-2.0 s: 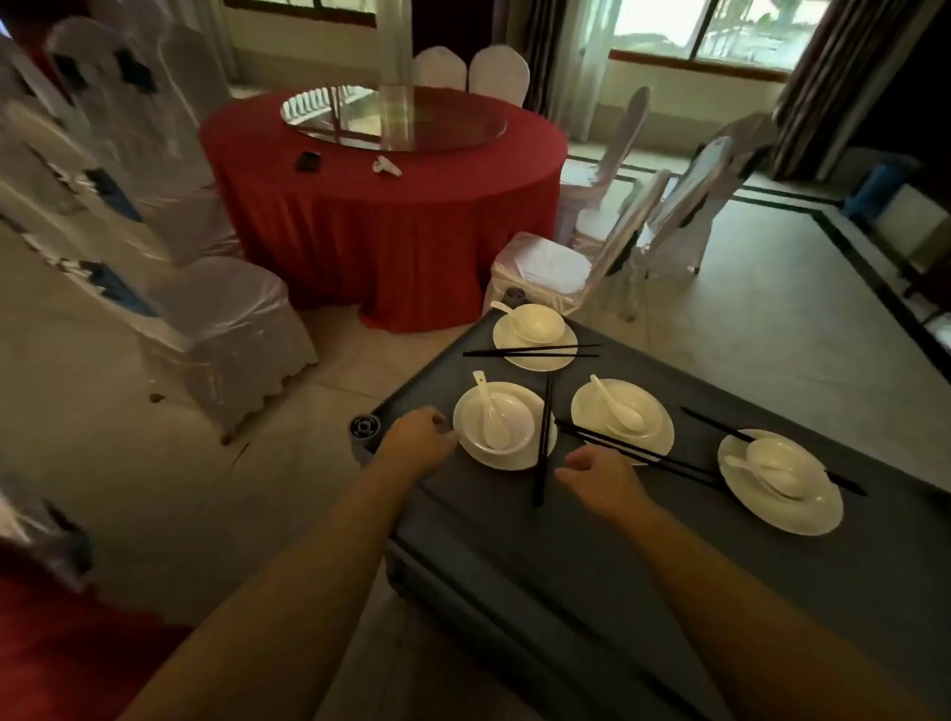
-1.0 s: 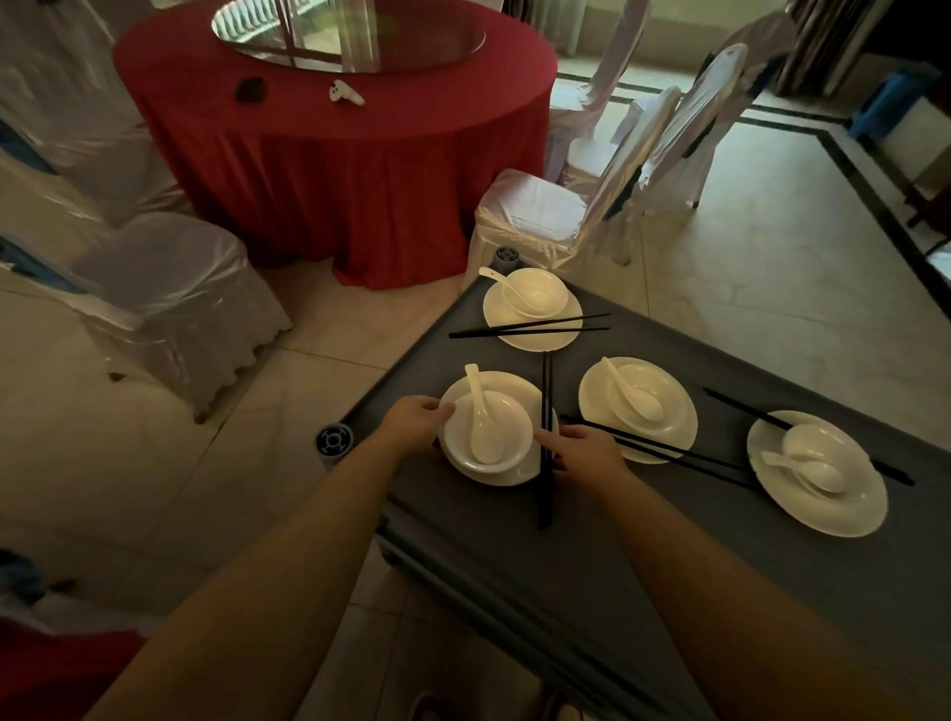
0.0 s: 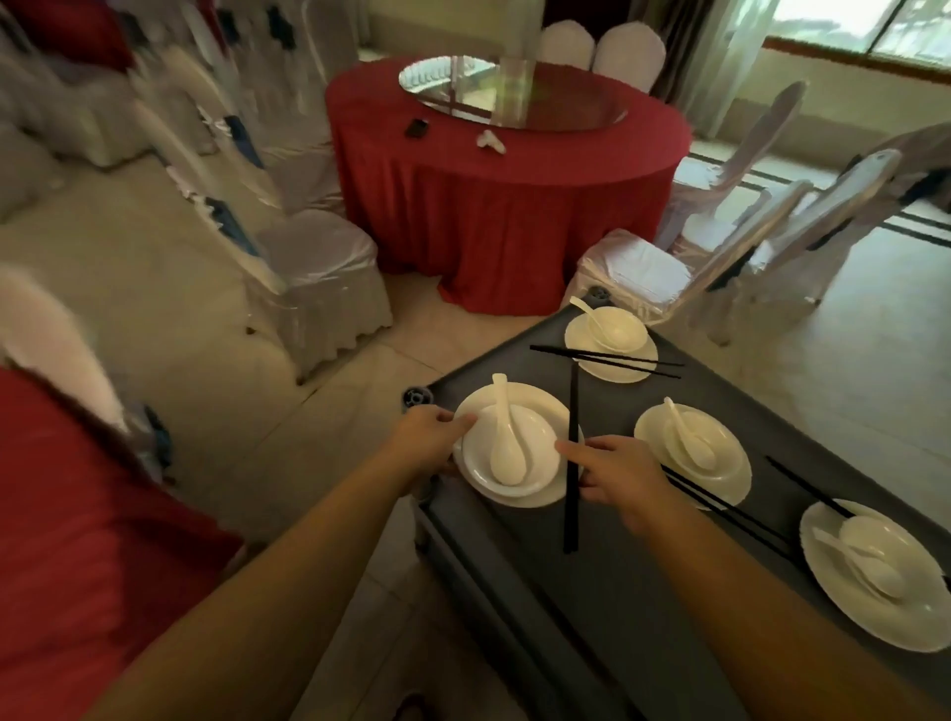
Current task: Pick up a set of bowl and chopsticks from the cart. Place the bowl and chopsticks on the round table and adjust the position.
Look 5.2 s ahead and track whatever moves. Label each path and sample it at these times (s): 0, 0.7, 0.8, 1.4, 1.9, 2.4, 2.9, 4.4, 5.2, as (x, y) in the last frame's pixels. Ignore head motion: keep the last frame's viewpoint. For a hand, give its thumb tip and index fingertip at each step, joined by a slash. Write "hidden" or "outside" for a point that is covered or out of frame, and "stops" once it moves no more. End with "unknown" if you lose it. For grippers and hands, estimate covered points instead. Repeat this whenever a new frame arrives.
white plate with bowl: (516, 444) outside outside hidden hidden hidden hidden hidden hidden
white ceramic spoon: (505, 437) outside outside hidden hidden hidden hidden hidden hidden
pair of black chopsticks: (572, 455) (345, 699) outside hidden hidden hidden hidden hidden hidden
left hand: (474, 414)/(464, 425) outside outside unknown
right hand: (557, 446)/(573, 442) (293, 720)/(332, 676) outside unknown

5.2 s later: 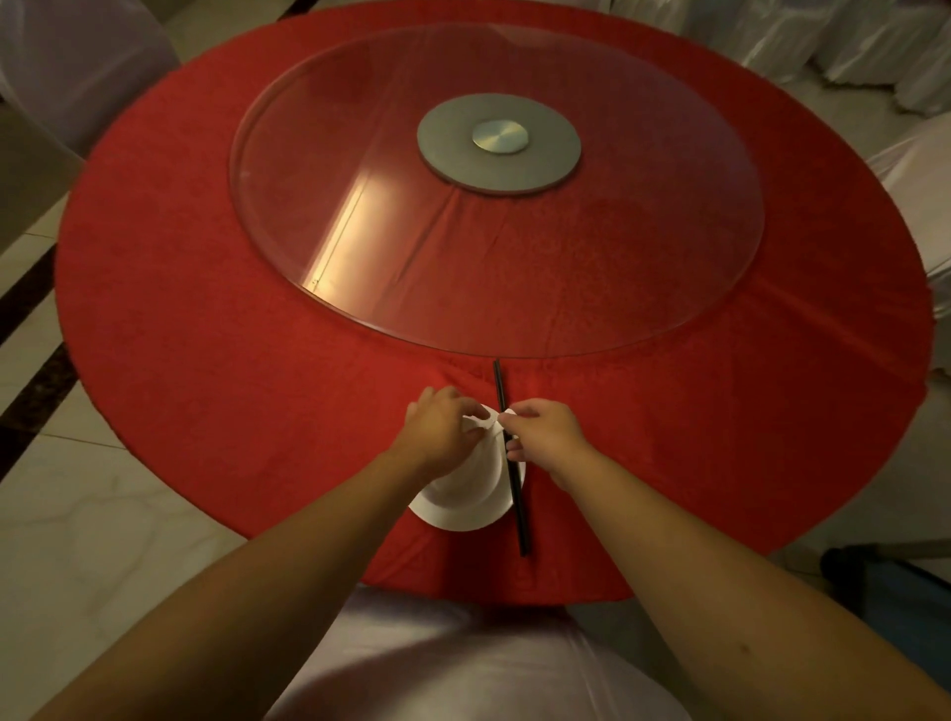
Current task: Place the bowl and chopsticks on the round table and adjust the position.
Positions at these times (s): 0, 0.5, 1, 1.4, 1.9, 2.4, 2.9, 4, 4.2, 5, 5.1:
white ceramic spoon: (478, 439) (473, 470) (474, 465) (474, 465) (474, 465) (474, 465) (474, 465) (475, 465) stops
pair of black chopsticks: (511, 456) (511, 456) (511, 456) (511, 462) (508, 475) (504, 474) (503, 475) (513, 480) stops
left hand: (486, 428)/(488, 416) (433, 440)/(421, 447) (407, 484)/(426, 453) (414, 481)/(428, 447) (417, 480)/(426, 449) (414, 484)/(418, 451) (387, 451)/(399, 458) (394, 455)/(413, 462) stops
right hand: (503, 416)/(506, 414) (522, 449)/(518, 453) (543, 468)/(536, 477) (506, 523)/(514, 521) (488, 537)/(496, 535) (479, 535)/(488, 531) (498, 512)/(503, 520) (533, 450)/(530, 449) (535, 461)/(534, 460) (538, 454)/(534, 451) (544, 451)/(541, 452)

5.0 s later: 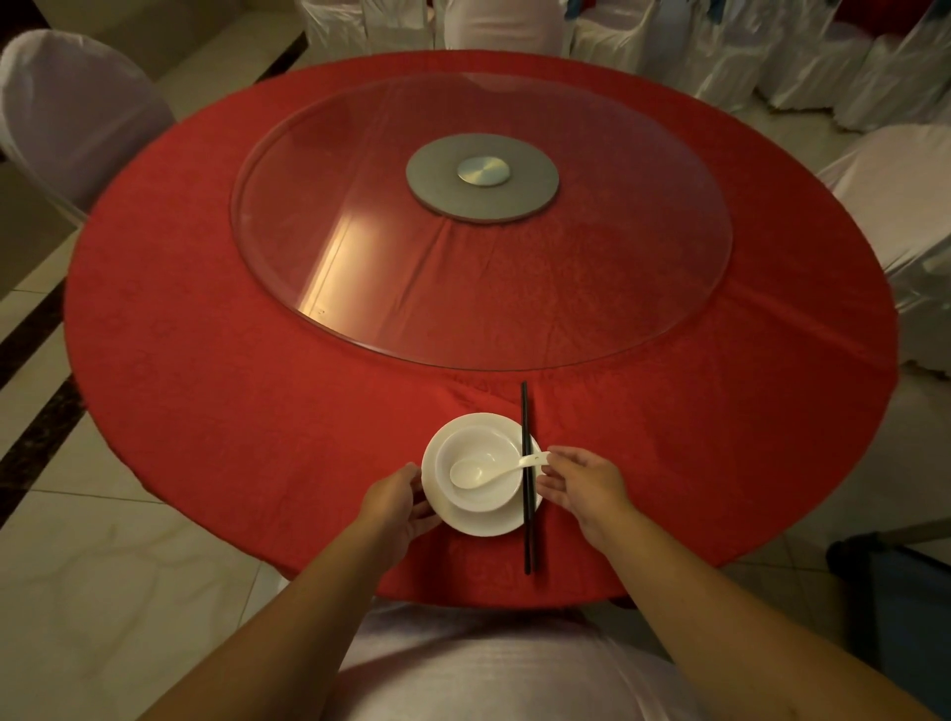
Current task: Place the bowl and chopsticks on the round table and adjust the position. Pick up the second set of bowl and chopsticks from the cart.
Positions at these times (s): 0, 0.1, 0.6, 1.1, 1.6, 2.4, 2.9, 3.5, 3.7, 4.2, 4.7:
left hand: (415, 471)/(434, 477) (414, 471)/(434, 476) (414, 466)/(430, 475) (645, 415)/(644, 421) outside outside outside outside outside outside outside
right hand: (550, 457)/(546, 455) (555, 454)/(552, 456) (560, 473)/(556, 475) (752, 464)/(751, 461) outside outside outside outside outside outside outside

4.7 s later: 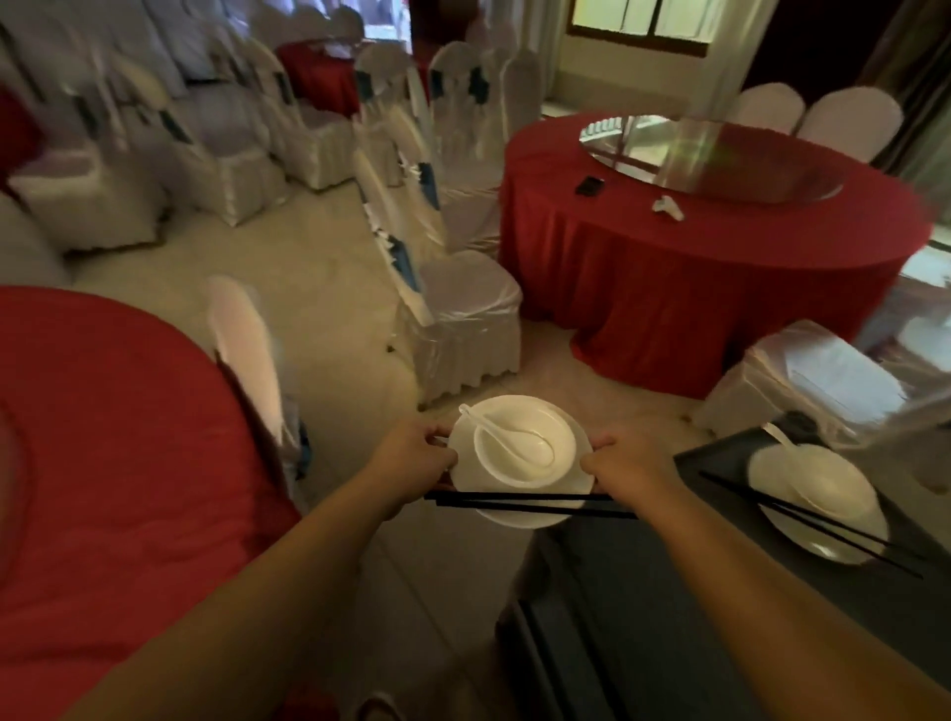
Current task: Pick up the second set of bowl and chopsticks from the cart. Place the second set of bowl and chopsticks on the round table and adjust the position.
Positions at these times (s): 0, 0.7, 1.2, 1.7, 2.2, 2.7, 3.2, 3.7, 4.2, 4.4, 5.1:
white plate with bowl: (522, 455) (161, 362) (30, 410) (103, 432) (121, 431) (128, 421) (139, 422) (135, 416) (142, 409) (137, 412) (135, 419)
white ceramic spoon: (511, 440) (143, 354) (10, 416) (92, 441) (113, 439) (125, 432) (135, 434) (132, 428) (97, 422) (110, 405) (125, 408)
pair of black chopsticks: (528, 504) (197, 395) (83, 424) (149, 429) (162, 422) (167, 406) (180, 402) (175, 393) stops
left hand: (442, 460)/(456, 433) (83, 409)/(96, 385) outside (104, 486)/(90, 483) (126, 481)/(115, 480) (156, 464)/(136, 469) (163, 462)/(142, 468) (140, 453)/(128, 468) (88, 428)/(80, 437) (89, 432)/(77, 445) (140, 438)/(127, 447)
right hand: (579, 464)/(564, 456) (230, 341)/(221, 346) (96, 367)/(80, 378) (123, 389)/(112, 404) (126, 386)/(114, 403) (127, 387)/(119, 401) (144, 394)/(131, 407) (132, 391)/(118, 402) (101, 423)/(98, 431) (85, 420)/(96, 412) (115, 405)/(115, 401)

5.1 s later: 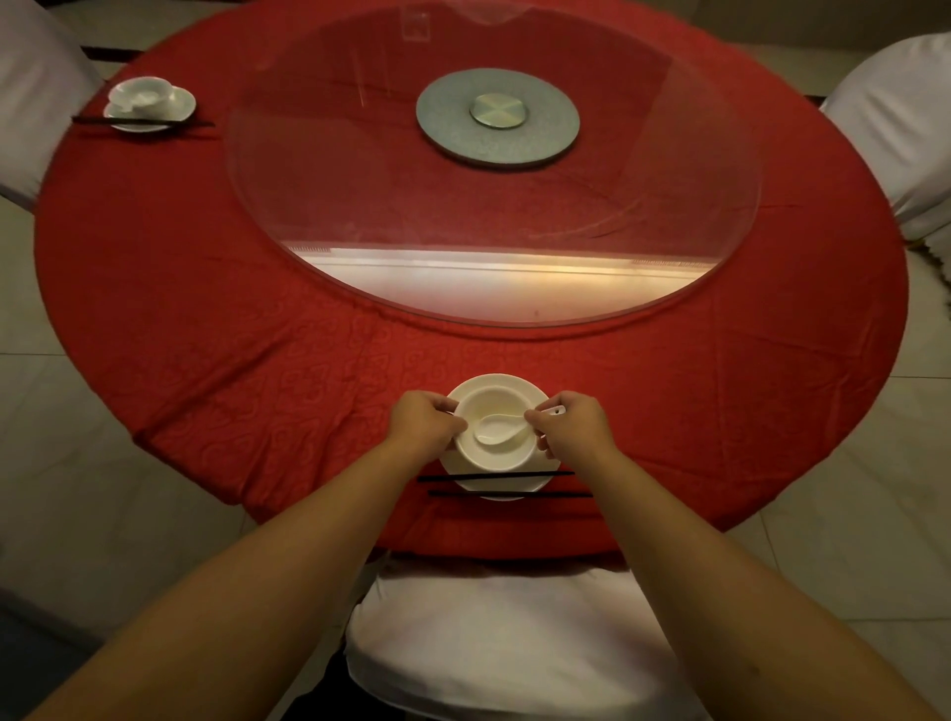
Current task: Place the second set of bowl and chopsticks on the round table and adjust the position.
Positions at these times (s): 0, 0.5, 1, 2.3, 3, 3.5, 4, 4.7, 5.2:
pair of black chopsticks: (505, 485) (504, 484) (535, 481) (544, 435) (550, 433) stops
left hand: (457, 430)/(459, 416) (428, 454)/(428, 462) (449, 498)/(450, 493) (563, 535)/(560, 529) (561, 527)/(552, 520) (552, 532)/(550, 499) (554, 524)/(567, 484) (561, 532)/(566, 491) (459, 429)/(448, 410)
right hand: (531, 417)/(538, 418) (560, 463)/(565, 484) (553, 480)/(555, 486) (542, 474)/(553, 471) (549, 462)/(556, 458) (551, 443)/(552, 427) (552, 445)/(547, 425) stops

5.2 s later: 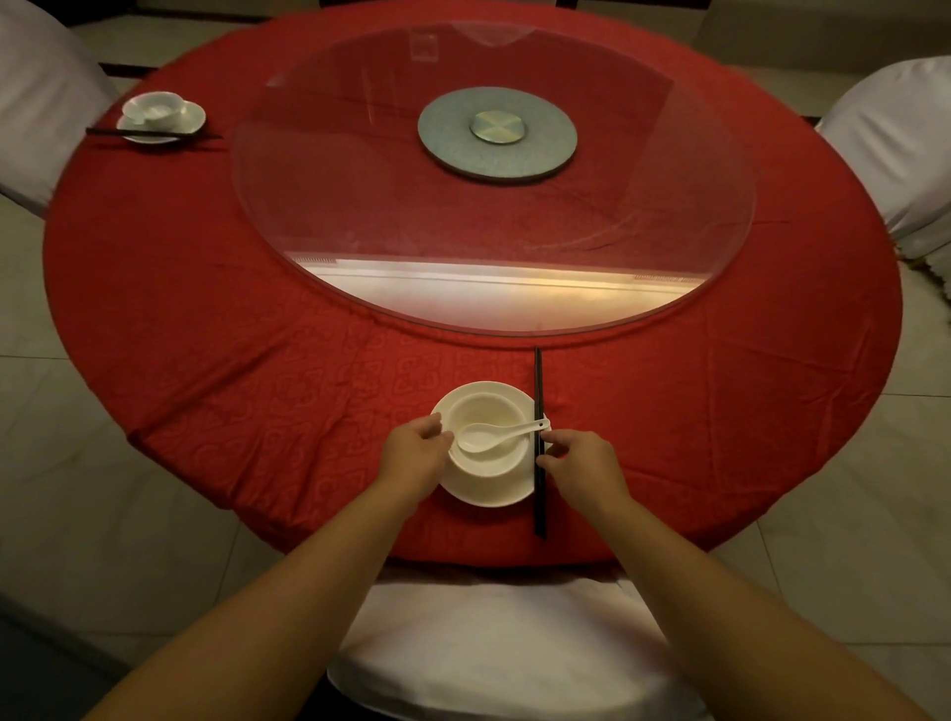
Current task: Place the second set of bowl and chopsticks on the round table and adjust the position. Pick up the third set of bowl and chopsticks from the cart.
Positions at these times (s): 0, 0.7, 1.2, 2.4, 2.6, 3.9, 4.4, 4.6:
left hand: (448, 435)/(438, 417) (415, 429)/(408, 422) outside outside outside outside unknown
right hand: (543, 459)/(537, 435) (569, 433)/(567, 421) (98, 399)/(109, 382) outside outside outside outside outside

